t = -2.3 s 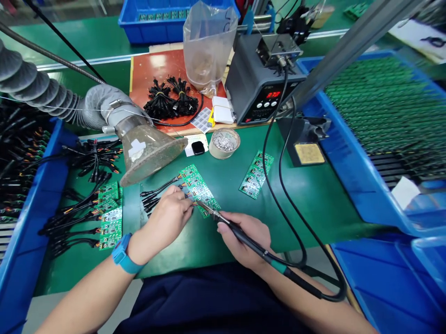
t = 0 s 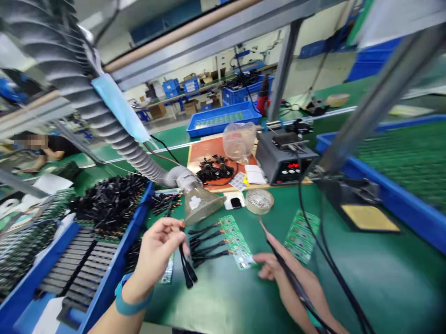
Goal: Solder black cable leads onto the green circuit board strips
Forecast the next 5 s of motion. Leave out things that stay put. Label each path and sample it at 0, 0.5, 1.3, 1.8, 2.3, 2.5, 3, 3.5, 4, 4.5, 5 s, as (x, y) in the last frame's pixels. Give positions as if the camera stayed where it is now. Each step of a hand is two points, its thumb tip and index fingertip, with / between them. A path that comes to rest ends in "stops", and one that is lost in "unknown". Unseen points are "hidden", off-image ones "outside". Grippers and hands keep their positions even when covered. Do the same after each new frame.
soldering iron: (289, 273) (270, 263) (269, 265) (268, 265) (269, 264) (269, 263) (270, 266) (274, 265) (272, 266) (271, 269) (272, 271)
black cable lead: (186, 263) (241, 292) (236, 287) (230, 278) (234, 281) (233, 280) (231, 269) (233, 266) (237, 267) (237, 269) (232, 267)
left hand: (183, 227)/(179, 223) (249, 262)/(240, 258) (247, 266)/(241, 264) (244, 267)/(245, 269) (243, 267)/(242, 265) (244, 268)/(245, 266) (243, 266)/(241, 263) (241, 262)/(240, 263) (245, 263)/(242, 268) (247, 266)/(245, 272) (241, 268)/(243, 264)
right hand: (269, 255)/(260, 235) (249, 254)/(245, 244) (247, 259)/(244, 247) (247, 261)/(243, 248) (247, 259)/(244, 247) (246, 259)/(244, 246) (247, 259)/(245, 246) (250, 258)/(248, 246) (248, 260)/(246, 247) stops

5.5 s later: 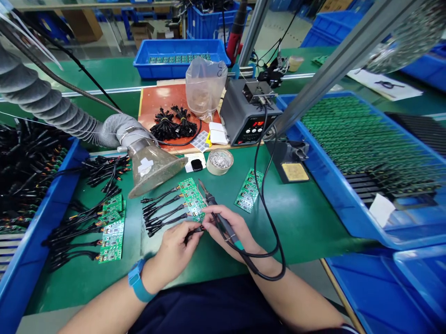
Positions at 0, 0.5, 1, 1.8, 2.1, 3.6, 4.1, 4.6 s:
soldering iron: (226, 228) (226, 224) (222, 229) (252, 260) (248, 268) (238, 267) stops
left hand: (199, 231)/(202, 229) (198, 231)/(199, 230) (196, 229)/(195, 231) stops
right hand: (206, 224)/(202, 213) (206, 222)/(203, 211) (204, 223)/(200, 212) (233, 251)/(227, 236) (226, 252)/(224, 247) (221, 255)/(218, 246) stops

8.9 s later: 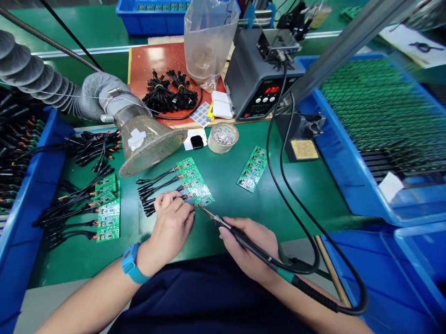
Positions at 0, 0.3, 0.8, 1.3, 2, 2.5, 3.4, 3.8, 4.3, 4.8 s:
soldering iron: (245, 241) (243, 241) (242, 238) (241, 237) (245, 235) (240, 232) (245, 233) (247, 229) (248, 228) (243, 228)
black cable lead: (190, 212) (190, 212) (190, 209) (190, 209) (190, 208) stops
left hand: (191, 209)/(193, 214) (192, 209)/(193, 213) (192, 208)/(195, 208) (194, 208)/(195, 208) (194, 207)/(196, 208) (194, 207)/(196, 208) (195, 207)/(195, 210) (195, 207)/(197, 207) (195, 206)/(200, 203) (195, 206)/(200, 203)
right hand: (224, 226)/(222, 222) (222, 226)/(220, 222) (221, 225)/(220, 221) (221, 224)/(220, 219) (223, 221)/(222, 217) (220, 220)/(218, 216) (224, 220)/(222, 217) (224, 216)/(224, 214) (224, 215)/(222, 213) (222, 215)/(220, 214)

